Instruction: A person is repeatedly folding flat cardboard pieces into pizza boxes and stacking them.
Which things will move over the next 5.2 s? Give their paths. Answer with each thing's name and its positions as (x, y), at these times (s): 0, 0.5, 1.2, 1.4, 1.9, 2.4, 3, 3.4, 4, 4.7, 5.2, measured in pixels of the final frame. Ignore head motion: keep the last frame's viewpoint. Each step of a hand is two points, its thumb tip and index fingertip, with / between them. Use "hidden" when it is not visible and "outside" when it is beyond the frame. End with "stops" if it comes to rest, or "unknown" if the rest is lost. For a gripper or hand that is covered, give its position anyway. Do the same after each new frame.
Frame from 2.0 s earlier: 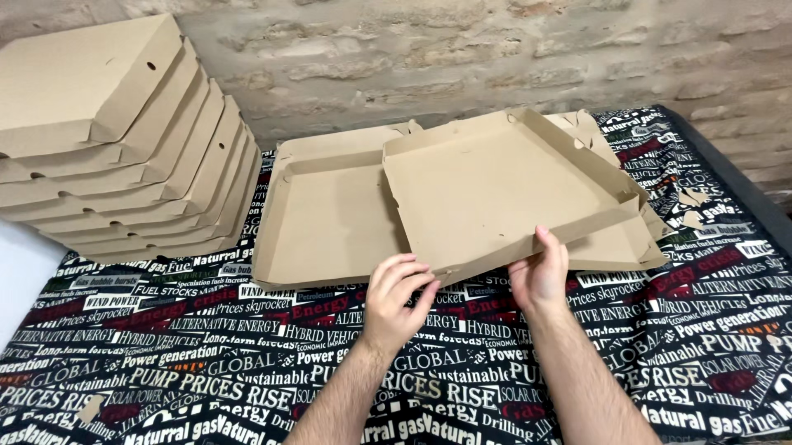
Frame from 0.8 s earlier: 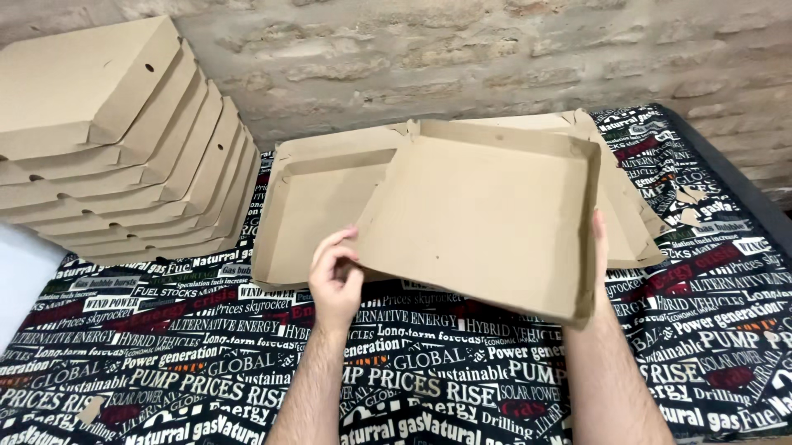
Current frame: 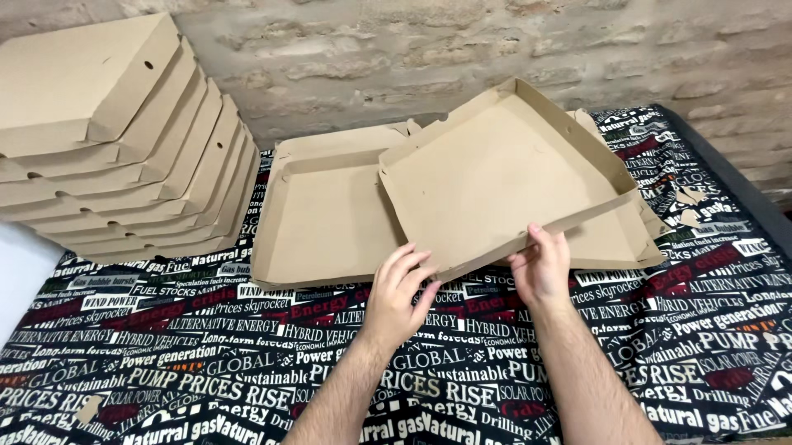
cardboard pizza box lid: (505, 179) (505, 185) (515, 179) (538, 169) (573, 133) (477, 87) (424, 77) (413, 89) (312, 170) (330, 213) (337, 216)
left hand: (442, 283)/(438, 267) (435, 279)/(432, 273) (425, 279)/(422, 280) (361, 272)/(360, 270) (275, 293)/(260, 272) (279, 299)/(269, 289) (278, 299)/(268, 288) (278, 300)/(269, 288) (282, 301)/(273, 291) (279, 299)/(240, 270) (281, 302)/(248, 267)
right hand: (533, 228)/(540, 219) (535, 231)/(538, 223) (549, 234)/(554, 227) (579, 230)/(574, 223) (601, 197)/(632, 197) (492, 127)/(508, 94) (461, 104)/(473, 69) (436, 119)/(450, 78) (331, 188)/(334, 165) (348, 276)/(333, 250) (350, 285)/(333, 261)

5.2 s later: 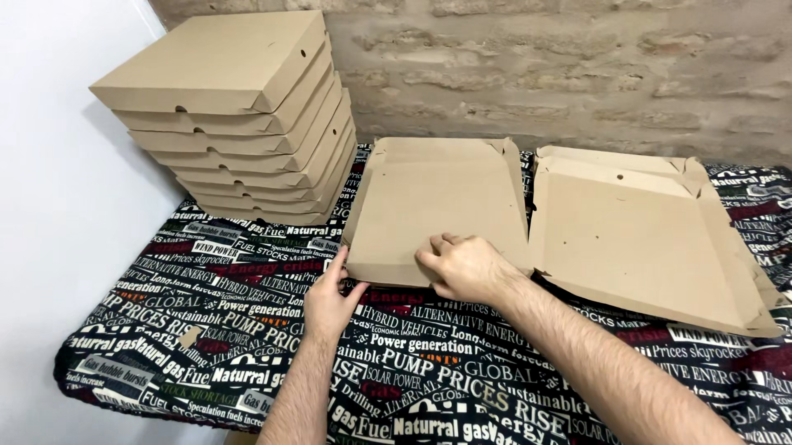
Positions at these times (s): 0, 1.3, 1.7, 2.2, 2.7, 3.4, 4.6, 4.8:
cardboard pizza box lid: (436, 216) (442, 218) (437, 226) (439, 212) (448, 185) (190, 57) (211, 35) (211, 35)
left hand: (364, 286)/(343, 247) (377, 295)/(364, 255) (350, 267)/(344, 259) (385, 268)/(366, 264) (398, 230)/(377, 238) (138, 87)/(127, 104) (427, 238)/(426, 223) (455, 266)/(450, 248)
right hand: (435, 285)/(423, 258) (528, 269)/(529, 282) (513, 280)/(507, 295) (510, 282)/(507, 292) (523, 289)/(503, 299) (507, 289)/(491, 304) (469, 321)/(475, 328) (469, 321)/(476, 329)

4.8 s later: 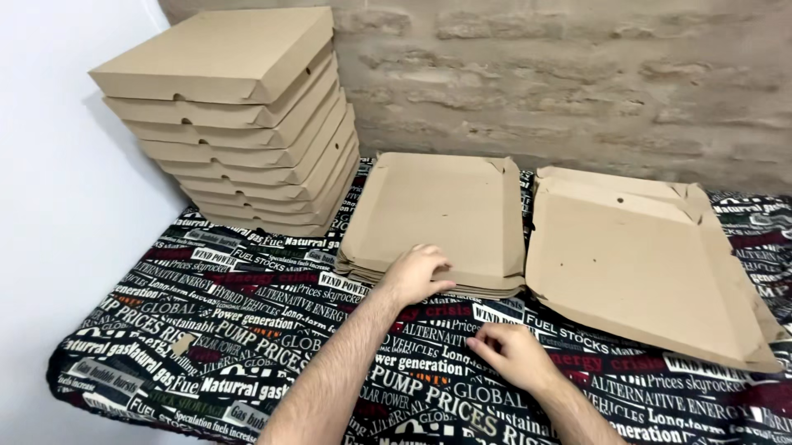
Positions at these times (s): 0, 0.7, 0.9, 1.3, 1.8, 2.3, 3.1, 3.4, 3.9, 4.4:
cardboard pizza box base blank: (436, 216) (454, 187) (482, 217) (514, 266) (558, 246) (563, 241) (526, 269) (517, 267) (571, 248) (578, 242)
left hand: (456, 287)/(452, 268) (437, 238)/(434, 237) (468, 275)/(463, 271) (482, 317)/(483, 309) (509, 330)/(493, 309) (504, 323)/(501, 314) (419, 275)/(414, 280) (422, 275)/(404, 250) (498, 327)/(487, 319) (497, 322)/(489, 322)
right hand: (468, 343)/(475, 352) (525, 306)/(520, 318) (593, 281)/(560, 274) (603, 288)/(580, 283) (601, 293)/(586, 285) (583, 298)/(582, 288) (672, 294)/(618, 294) (614, 284)/(594, 282) (605, 287)/(600, 287) (594, 292)/(597, 282)

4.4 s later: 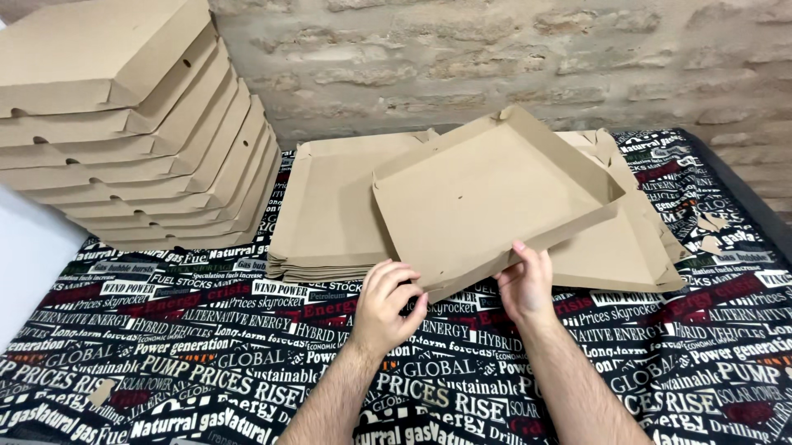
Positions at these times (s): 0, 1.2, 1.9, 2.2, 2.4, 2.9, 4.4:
cardboard pizza box base blank: (495, 200) (459, 231) (484, 204) (477, 199) (482, 199) (479, 202) (487, 211)
left hand: (429, 293)/(422, 294) (350, 274)/(349, 269) (427, 298)/(414, 290) (430, 295)/(421, 295) (428, 294)/(422, 298) (438, 299)/(432, 282) (442, 304)/(435, 304)
right hand: (519, 245)/(522, 235) (571, 229)/(546, 238) (516, 246)/(520, 241) (506, 247)/(510, 239) (505, 248)/(511, 240) (504, 248)/(510, 239) (523, 242)/(524, 236)

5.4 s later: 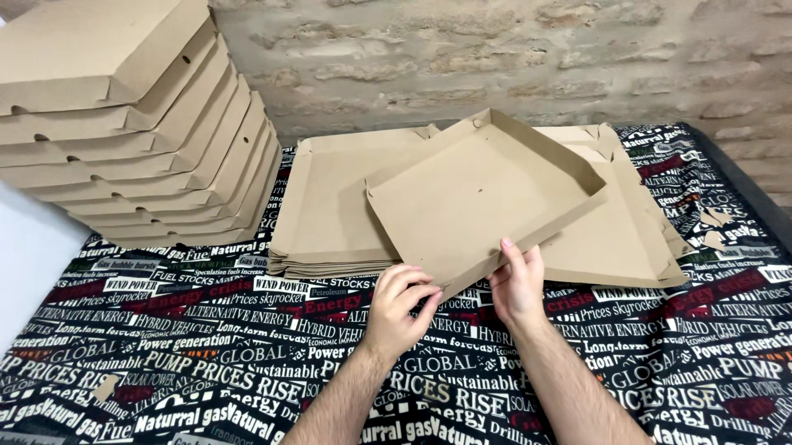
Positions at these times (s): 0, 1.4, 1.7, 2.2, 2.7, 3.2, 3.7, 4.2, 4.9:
cardboard pizza box base blank: (483, 200) (475, 205) (451, 221) (373, 219) (365, 219) (353, 216) stops
cardboard pizza box lid blank: (606, 232) (606, 232) (606, 232) (606, 232) (567, 207) (587, 208) (594, 208) (600, 208) (564, 167)
left hand: (440, 291)/(437, 291) (411, 274)/(396, 244) (422, 293)/(409, 268) (394, 279)/(382, 279) (388, 281)/(371, 264) (487, 241)/(481, 227) (496, 229)/(497, 225) (514, 243)/(509, 214) (442, 225)/(433, 214)
right hand: (507, 239)/(512, 232) (529, 233)/(535, 242) (531, 231)/(530, 243) (529, 229)/(535, 220) (534, 260)/(532, 256) (559, 227)/(566, 237) (554, 229)/(562, 237) (552, 229)/(560, 236) (522, 238)/(515, 234)

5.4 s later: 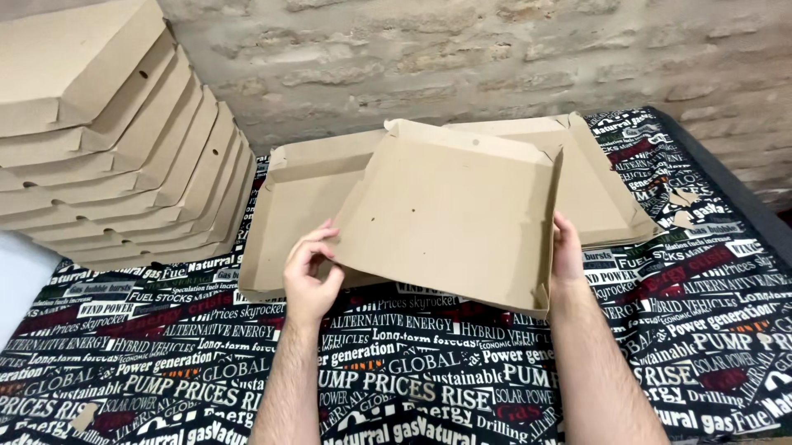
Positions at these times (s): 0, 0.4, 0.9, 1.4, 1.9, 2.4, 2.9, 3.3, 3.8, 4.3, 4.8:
cardboard pizza box lid blank: (452, 216) (453, 197) (474, 187) (479, 182) (483, 177) (465, 188) (447, 218) (472, 196) (474, 187) (479, 187) (457, 219)
left hand: (339, 267)/(332, 261) (363, 254)/(352, 228) (429, 281)/(424, 275) (422, 276)/(419, 273) (427, 277)/(414, 260) (376, 263)/(371, 257) (339, 256)/(333, 230) (445, 300)/(429, 285) (436, 287)/(430, 287) (423, 278)/(418, 271) (340, 267)/(339, 269)
right hand: (552, 211)/(526, 218) (541, 214)/(521, 210) (523, 226)/(512, 221) (519, 230)/(511, 223) (510, 235)/(505, 229) (608, 225)/(538, 197) (540, 222)/(522, 222) (522, 229)/(520, 220) (512, 232)/(516, 218) (512, 226)/(519, 209) (564, 201)/(536, 210)

